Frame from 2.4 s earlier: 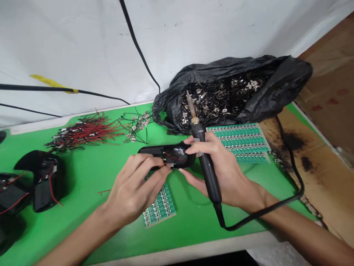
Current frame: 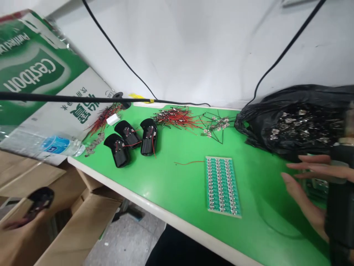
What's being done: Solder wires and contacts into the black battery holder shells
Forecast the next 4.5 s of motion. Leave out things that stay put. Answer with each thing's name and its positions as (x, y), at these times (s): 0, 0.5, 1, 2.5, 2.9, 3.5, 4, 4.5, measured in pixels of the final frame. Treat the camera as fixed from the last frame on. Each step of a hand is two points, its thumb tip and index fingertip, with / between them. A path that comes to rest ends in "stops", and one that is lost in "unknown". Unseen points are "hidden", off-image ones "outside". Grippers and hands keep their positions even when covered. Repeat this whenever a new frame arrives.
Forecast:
black soldering iron: hidden hidden (338, 195) (334, 192) (324, 193) (336, 195) (338, 199) (338, 195)
black cable with yellow tape: (151, 100) (151, 100) (151, 100) (151, 100) (151, 100) (93, 101) (11, 126) (52, 128)

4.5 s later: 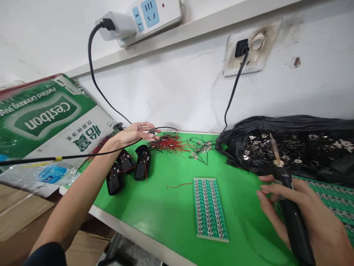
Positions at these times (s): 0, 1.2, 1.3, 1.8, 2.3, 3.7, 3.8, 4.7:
black cable with yellow tape: (58, 158) (66, 191) (72, 195) (66, 159) (58, 166) (49, 183) (51, 187) (66, 175)
left hand: (157, 133)/(157, 130) (148, 146)/(147, 141) (147, 141)/(146, 139) (145, 129)/(145, 130) (142, 130)/(145, 132) (148, 138)/(151, 131) (148, 133)/(151, 132) (138, 154)/(156, 131)

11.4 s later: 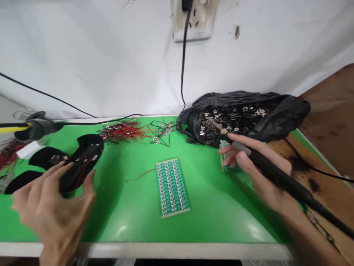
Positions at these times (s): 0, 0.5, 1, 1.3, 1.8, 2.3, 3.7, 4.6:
black soldering iron: (267, 166) (325, 157) (298, 150) (294, 149) (279, 152) (270, 150) (229, 162) (215, 168)
black battery holder shell: hidden (184, 162) (186, 155) (185, 158) (181, 161) (183, 163) (188, 159) (189, 155)
small circuit board on a black wire: hidden (189, 168) (192, 161) (190, 163) (185, 166) hidden hidden hidden
right hand: (234, 154)/(227, 137) (315, 140)/(285, 115) (306, 140)/(265, 122) (299, 137)/(255, 131) (262, 140)/(253, 132) (261, 144)/(249, 135) (200, 177)/(210, 151) (200, 171)/(201, 156)

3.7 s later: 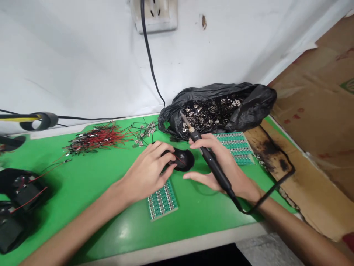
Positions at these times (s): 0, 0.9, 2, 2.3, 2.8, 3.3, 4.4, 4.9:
black soldering iron: (209, 157) (198, 165) (214, 161) (201, 164) (199, 160) (248, 190) (223, 206) (220, 205)
black battery holder shell: (173, 159) (172, 155) (183, 145) (174, 151) (175, 148) (180, 156) stops
small circuit board on a black wire: hidden hidden (178, 158) (164, 165) (170, 170) (170, 173) (173, 175) (174, 175)
left hand: (174, 164)/(176, 162) (170, 163)/(173, 162) (176, 158)/(177, 156) (163, 166)/(166, 165) (168, 173)/(172, 174) (166, 175)/(171, 177) (162, 190)/(171, 183) (163, 191)/(172, 184)
right hand: (185, 176)/(191, 149) (186, 169)/(182, 156) (196, 163)/(199, 155) (192, 165)/(186, 157) (191, 161)/(184, 153) (241, 196)/(235, 160) (207, 202)/(203, 190) (206, 201)/(201, 190)

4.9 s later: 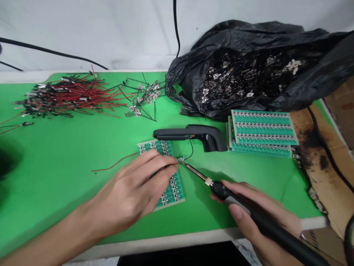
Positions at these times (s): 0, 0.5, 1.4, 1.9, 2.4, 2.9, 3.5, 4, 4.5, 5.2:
black soldering iron: (252, 212) (250, 210) (245, 219) (246, 217) (255, 215) (251, 220) (250, 219) (247, 220) stops
right hand: (226, 200)/(221, 186) (224, 201)/(219, 187) (223, 205)/(216, 191) (224, 204)/(217, 193) (234, 201)/(225, 186) (229, 208)/(221, 195) (227, 210)/(219, 191) (226, 209)/(218, 195) stops

